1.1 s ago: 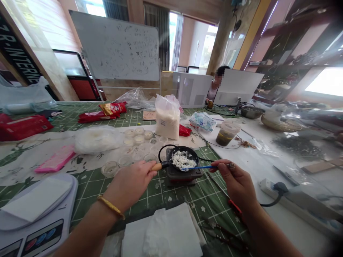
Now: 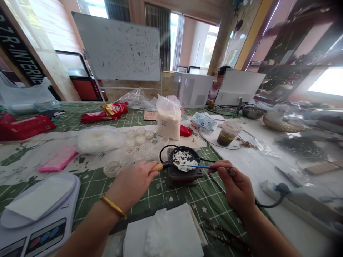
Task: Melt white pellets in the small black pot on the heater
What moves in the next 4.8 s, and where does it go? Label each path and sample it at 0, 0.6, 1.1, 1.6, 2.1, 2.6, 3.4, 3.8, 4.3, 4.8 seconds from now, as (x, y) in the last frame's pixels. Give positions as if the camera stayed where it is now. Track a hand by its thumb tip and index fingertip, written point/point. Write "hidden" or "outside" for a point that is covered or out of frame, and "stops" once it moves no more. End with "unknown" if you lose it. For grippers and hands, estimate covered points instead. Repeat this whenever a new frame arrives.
blue stirring spoon: (199, 167) (200, 166) (207, 163) (199, 163) (200, 172) (197, 165) (201, 168) (194, 168) (201, 165) (190, 166)
right hand: (219, 169)/(212, 168) (218, 167)/(210, 165) (220, 165)/(213, 163) (216, 172)/(210, 168) (214, 176)/(207, 174) (218, 168)/(210, 166) (216, 171)/(208, 169) (213, 173)/(206, 170) (215, 172)/(207, 170) (210, 173)/(202, 170)

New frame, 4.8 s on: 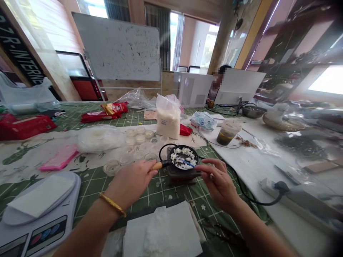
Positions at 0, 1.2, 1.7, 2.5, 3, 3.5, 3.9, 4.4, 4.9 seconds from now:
blue stirring spoon: (189, 164) (205, 161) (203, 169) (198, 158) (200, 155) (194, 166) (200, 163) (194, 164) (207, 159)
right hand: (209, 171)/(202, 168) (218, 170)/(212, 166) (220, 172)/(212, 171) (211, 166)/(205, 161) (210, 162)/(204, 157) (215, 167)/(208, 166) (219, 166)/(212, 164) (212, 169)/(204, 166) (218, 165)/(212, 162)

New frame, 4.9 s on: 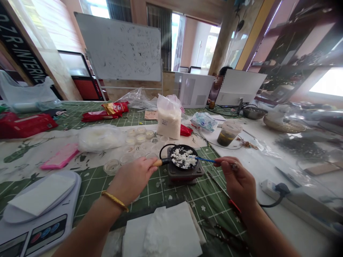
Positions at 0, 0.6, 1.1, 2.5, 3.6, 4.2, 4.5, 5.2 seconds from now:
blue stirring spoon: (207, 160) (200, 157) (193, 165) (207, 155) (196, 161) (208, 160) (192, 163) (190, 164)
right hand: (218, 165)/(212, 162) (211, 164)/(205, 160) (212, 169)/(205, 166) (219, 163)/(214, 159) (214, 168)/(207, 165) (223, 162)/(216, 160) (210, 170)/(203, 165) (208, 170)/(201, 167)

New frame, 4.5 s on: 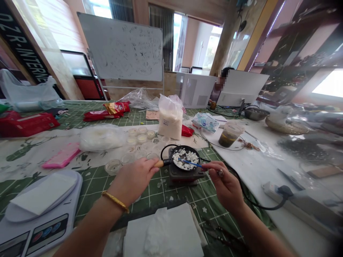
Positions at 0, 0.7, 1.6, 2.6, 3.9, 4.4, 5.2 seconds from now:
blue stirring spoon: (195, 164) (192, 165) (203, 169) (202, 162) (200, 163) (208, 158) (201, 165)
right hand: (212, 171)/(205, 166) (210, 171)/(203, 168) (220, 174)/(213, 172) (221, 168)/(213, 166) (218, 165)/(210, 162) (222, 163)/(215, 160) (217, 175)/(209, 170)

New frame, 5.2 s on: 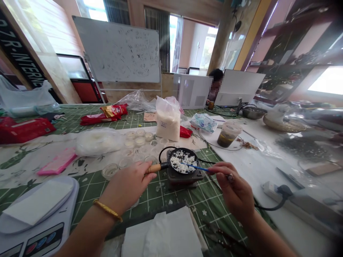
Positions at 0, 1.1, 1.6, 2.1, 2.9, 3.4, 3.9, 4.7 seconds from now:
blue stirring spoon: (199, 168) (201, 168) (194, 169) (191, 169) (191, 168) (191, 172) (191, 166) (190, 160)
right hand: (215, 178)/(207, 173) (218, 180)/(210, 176) (206, 182)/(199, 175) (206, 182)/(199, 175) (208, 180)/(200, 174) (210, 180)/(202, 174) (206, 177)/(198, 170) (208, 165)/(202, 161)

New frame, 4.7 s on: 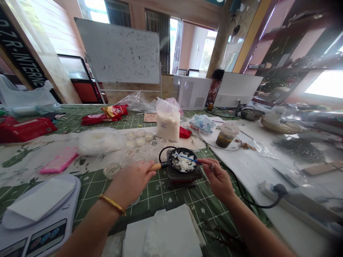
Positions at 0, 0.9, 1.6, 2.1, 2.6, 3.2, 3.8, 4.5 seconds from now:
blue stirring spoon: (189, 159) (198, 160) (202, 163) (204, 165) (202, 166) (199, 162) (191, 169) (186, 168)
right hand: (207, 164)/(201, 160) (214, 166)/(209, 162) (211, 174)/(207, 168) (214, 178)/(209, 174) (216, 169)/(211, 166) (211, 166)/(208, 165) (203, 167)/(198, 167) (201, 169)/(194, 167)

